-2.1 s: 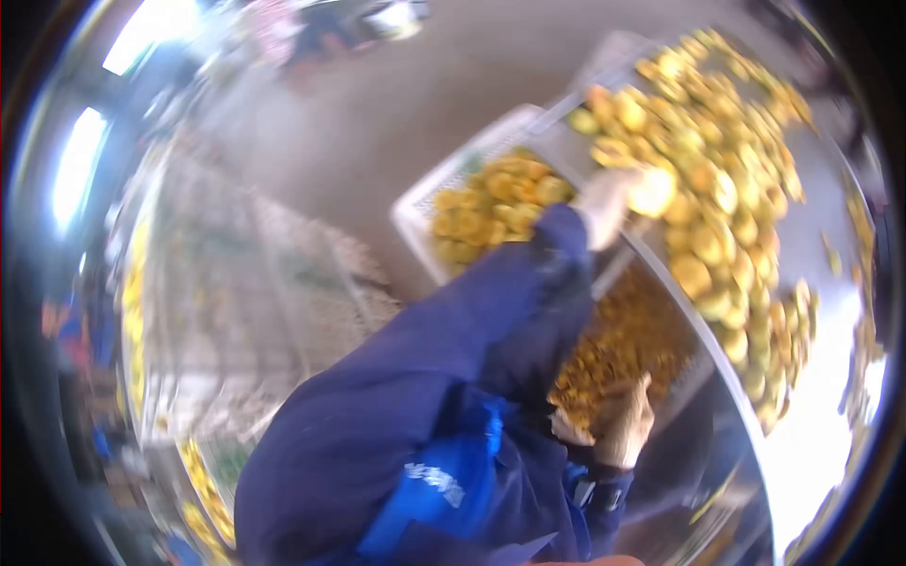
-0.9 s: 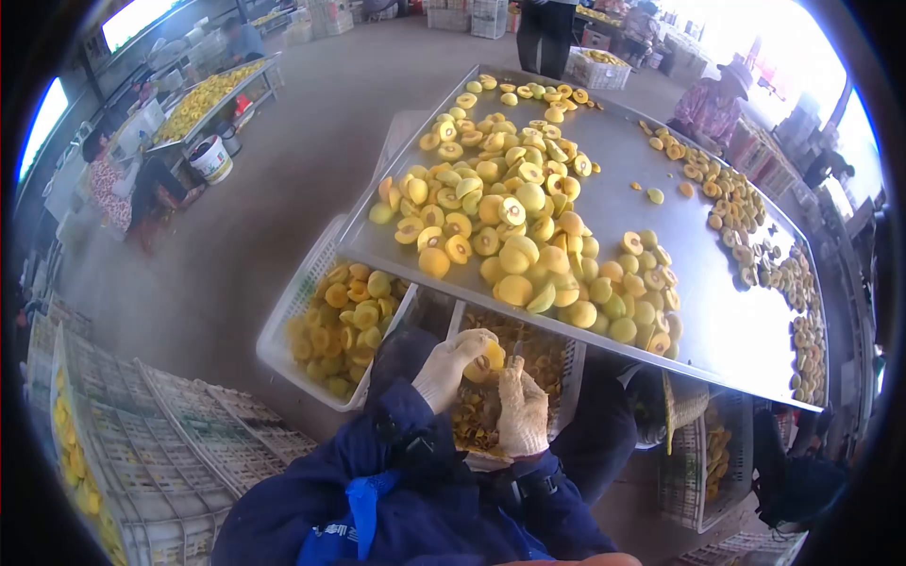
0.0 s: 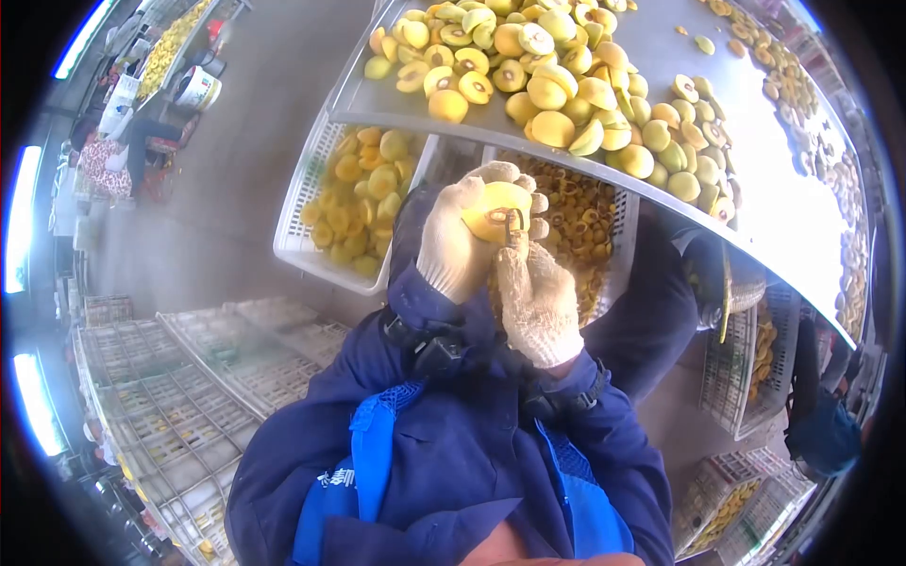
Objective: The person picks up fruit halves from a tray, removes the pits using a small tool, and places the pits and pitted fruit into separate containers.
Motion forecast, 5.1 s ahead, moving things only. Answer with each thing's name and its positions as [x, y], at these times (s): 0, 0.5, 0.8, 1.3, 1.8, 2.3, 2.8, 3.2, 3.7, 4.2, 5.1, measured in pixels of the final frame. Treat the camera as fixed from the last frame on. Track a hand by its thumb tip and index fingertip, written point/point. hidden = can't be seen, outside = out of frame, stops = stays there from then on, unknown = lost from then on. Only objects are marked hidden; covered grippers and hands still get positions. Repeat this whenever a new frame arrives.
small metal pitting tool: [512, 224] [508, 221] [508, 223] [509, 228] [511, 234] hidden hidden hidden [507, 258] [552, 240] [531, 241]
yellow peach half: [498, 211] [497, 208] [500, 193] [481, 197] [500, 217] [355, 261] [267, 324] [323, 279] [522, 246] [507, 235] [504, 241]
left hand: [471, 176]/[513, 174] [489, 187]/[508, 177] [491, 196]/[501, 177] [476, 196]/[480, 181] [475, 182]/[514, 195] [380, 267]/[372, 246] [273, 319]/[268, 305] [302, 265]/[333, 263] [510, 208]/[538, 226] [504, 199]/[519, 204] [510, 217]/[512, 205]
right hand: [504, 258]/[501, 265] [498, 251]/[492, 261] [506, 235]/[492, 251] [483, 237]/[476, 261] [524, 245]/[503, 279] [451, 255]/[415, 274] [378, 277]/[368, 274] [361, 293]/[358, 334] [519, 271]/[495, 298] [543, 258]/[519, 286] [538, 257]/[514, 299]

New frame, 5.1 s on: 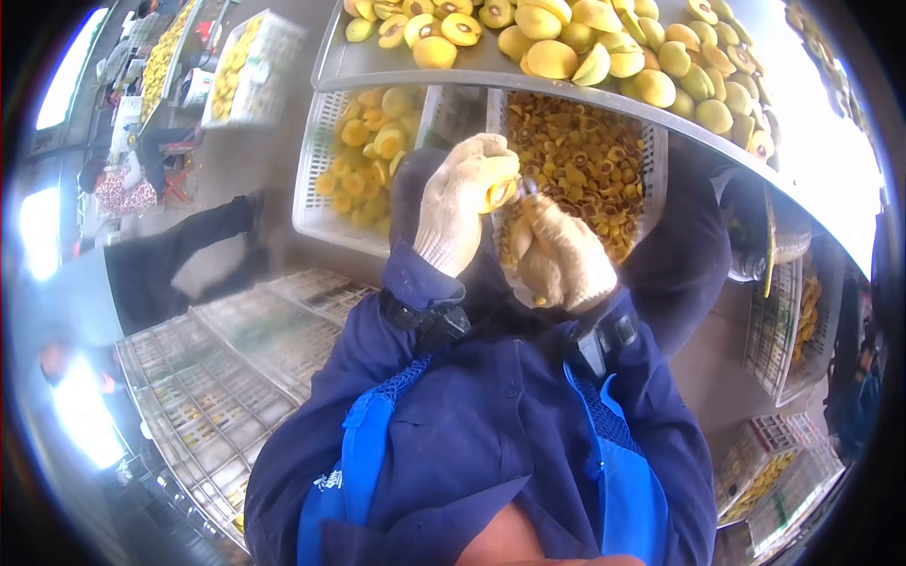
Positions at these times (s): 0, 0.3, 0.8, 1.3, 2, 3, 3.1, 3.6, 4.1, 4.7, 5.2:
small metal pitting tool: [529, 188] [535, 191] [570, 184] [543, 183] [489, 228] [478, 215] [480, 215] [466, 218] [468, 218] [489, 238] [572, 197]
yellow peach half: [435, 52] [435, 52] [441, 50] [497, 155] [472, 199] [473, 198] [474, 198] [472, 202] [476, 199] [504, 224] [480, 187]
left hand: [502, 163]/[507, 148] [490, 148]/[511, 145] [459, 49]/[436, 32] [473, 149]/[519, 126] [426, 161]/[478, 166] [464, 191]/[473, 179] [461, 194]/[470, 182] [463, 185]/[470, 180] [470, 185]/[477, 178] [494, 197]/[518, 218] [444, 148]/[482, 157]
right hand: [539, 206]/[517, 256] [558, 203]/[534, 255] [591, 196]/[557, 239] [558, 215]/[524, 248] [492, 260]/[485, 276] [469, 261]/[465, 243] [470, 261]/[467, 239] [471, 243]/[465, 284] [485, 231]/[477, 284] [508, 245]/[486, 265] [582, 213]/[554, 234]

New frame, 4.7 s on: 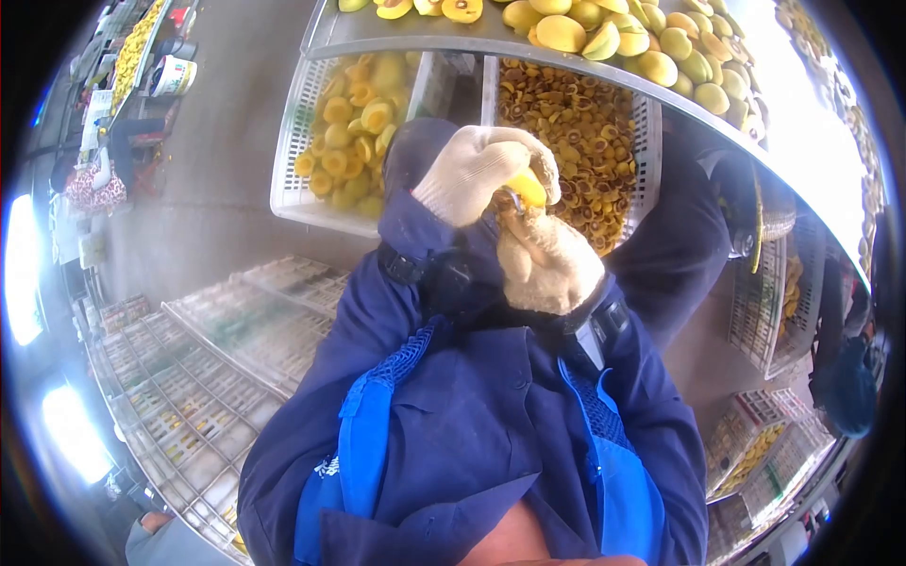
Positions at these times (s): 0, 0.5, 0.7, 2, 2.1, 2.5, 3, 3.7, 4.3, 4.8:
small metal pitting tool: [510, 202] [582, 167] [599, 162] [518, 148] [516, 153] [516, 156] [518, 153] [511, 171] [533, 190] [580, 172]
yellow peach half: [525, 188] [495, 150] hidden hidden hidden hidden hidden hidden hidden hidden
yellow peach half: [462, 8] [462, 8] [462, 8] [518, 136] [513, 137] [515, 139] [514, 139] [508, 161] [548, 183] hidden
left hand: [524, 156]/[545, 180] [463, 107]/[503, 118] [412, 89]/[415, 85] [500, 121]/[529, 114] [500, 129]/[522, 121] [521, 142]/[528, 122] [516, 130]/[521, 112] [497, 78]/[541, 139] [540, 135]/[564, 167] [384, 44]/[377, 42]
right hand: [531, 210]/[506, 232] [593, 183]/[565, 204] [604, 175]/[582, 208] [513, 216]/[501, 190] [511, 218]/[498, 191] [511, 220]/[497, 201] [513, 206]/[499, 201] [530, 180]/[503, 235] [555, 201]/[516, 219] [589, 177]/[568, 207]

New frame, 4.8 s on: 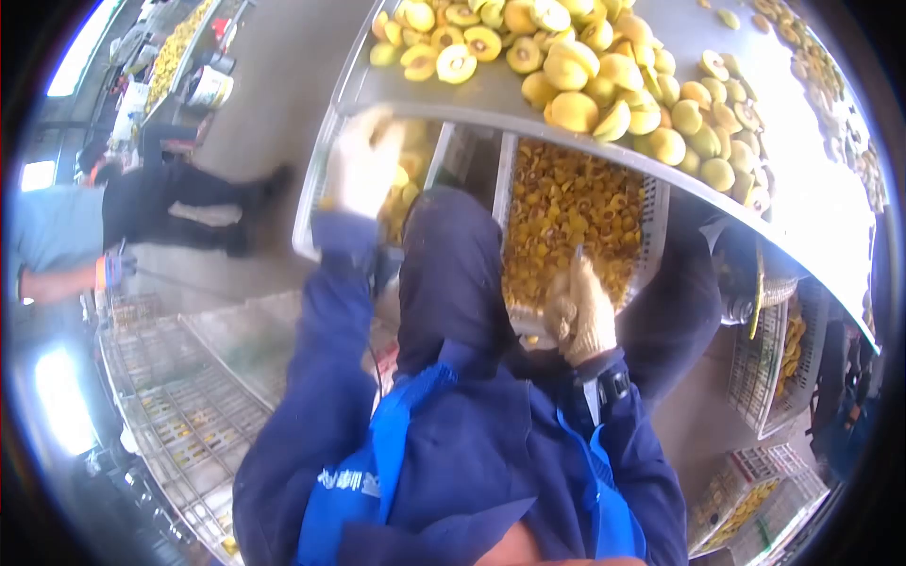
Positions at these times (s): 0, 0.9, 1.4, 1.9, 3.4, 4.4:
small metal pitting tool: [579, 253] [565, 196] [515, 233] [511, 239] hidden [504, 247]
yellow peach half: [454, 64] [519, 204] [514, 231] [513, 232] hidden hidden
yellow peach half: [419, 62] [419, 62] [419, 62] [419, 62] [417, 56] [471, 256]
left hand: [406, 121]/[401, 114] [503, 184]/[534, 160] [514, 216]/[518, 197] [502, 206]/[521, 198] [405, 56]/[394, 52] [448, 209]/[490, 187]
right hand: [587, 258]/[565, 286] [557, 236]/[540, 236] [504, 271]/[499, 263] [499, 281]/[496, 263] [588, 236]/[562, 269] [492, 289]/[485, 303]

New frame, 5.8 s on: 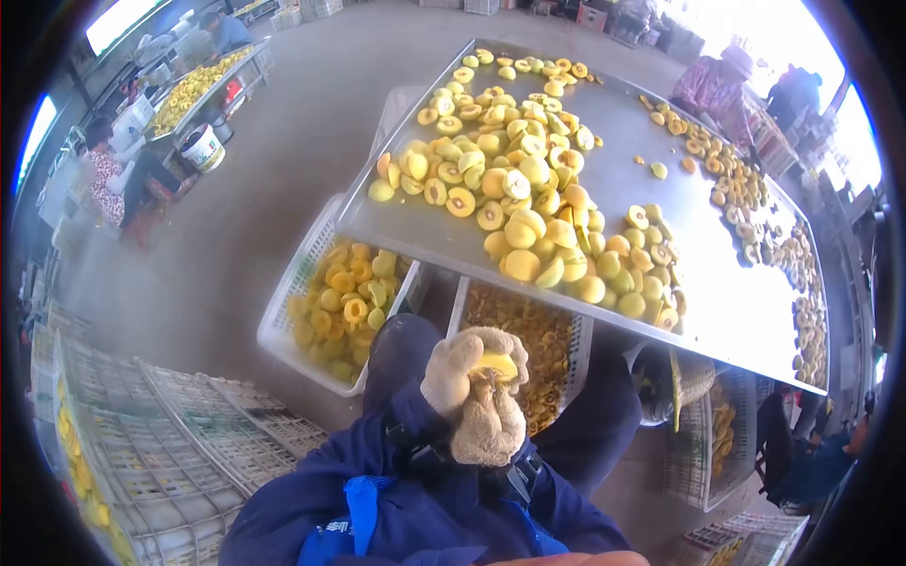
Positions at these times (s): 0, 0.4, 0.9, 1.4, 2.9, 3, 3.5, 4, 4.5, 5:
small metal pitting tool: [487, 379] [498, 390] hidden hidden [494, 315] [492, 315] [496, 332] [491, 333] [496, 355] [495, 362]
yellow peach half: [491, 215] [491, 215] [491, 215] [495, 219] [488, 306] [486, 305] [496, 324] [496, 329] [508, 346] [509, 355]
left hand: [472, 345]/[507, 352] [496, 340]/[521, 357] [463, 222]/[455, 200] [502, 249]/[494, 220] [464, 300]/[500, 284] [463, 300]/[497, 286] [489, 294]/[511, 304] [499, 308]/[508, 320] [515, 334]/[519, 343] [512, 337]/[522, 343]
right hand: [502, 389]/[474, 378] [515, 395]/[483, 392] [518, 371]/[512, 393] [492, 381]/[488, 400] [492, 336]/[480, 353] [489, 338]/[480, 351] [514, 343]/[495, 358] [499, 353]/[486, 350] [508, 354]/[493, 367] [505, 370]/[486, 369]

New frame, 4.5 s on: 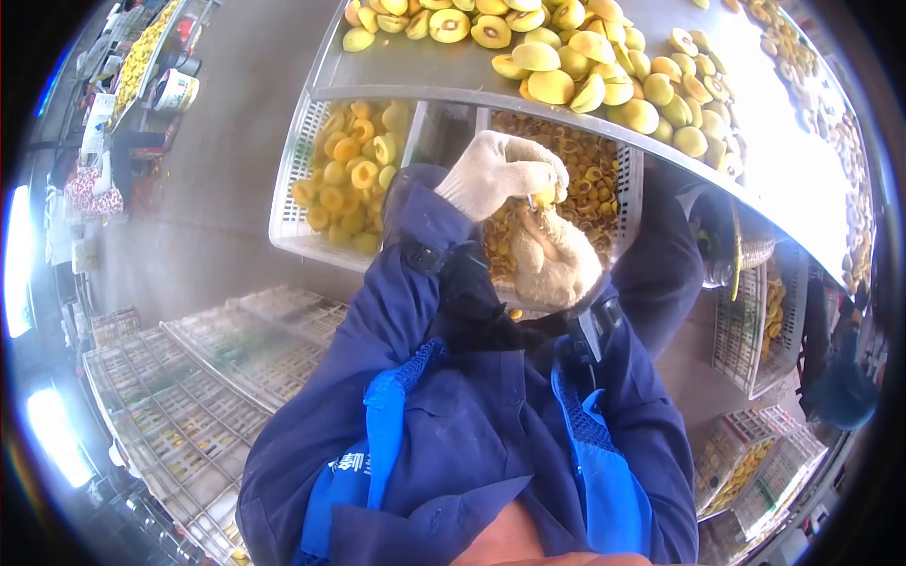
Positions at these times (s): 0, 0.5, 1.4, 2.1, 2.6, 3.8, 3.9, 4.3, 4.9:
small metal pitting tool: [529, 204] [529, 212] hidden [545, 147] [503, 183] [502, 198] [504, 199] [514, 199] [526, 225]
greenish-yellow peach half: [587, 93] [587, 93] [587, 93] [525, 160] [497, 176] [491, 195] [495, 197] [513, 191] [479, 177]
left hand: [551, 174]/[557, 186] [546, 178]/[561, 186] [454, 93]/[442, 77] [510, 118]/[546, 126] [456, 134]/[511, 145] [483, 148]/[518, 168] [504, 152]/[523, 174] [523, 159]/[533, 176] [442, 131]/[483, 145]
right hand: [545, 200]/[526, 220] [544, 222]/[518, 222] [559, 218]/[557, 246] [547, 191]/[534, 202] [500, 218]/[497, 221] [519, 218]/[505, 252] [521, 222]/[504, 245] [532, 209]/[518, 257] [537, 237]/[516, 257]

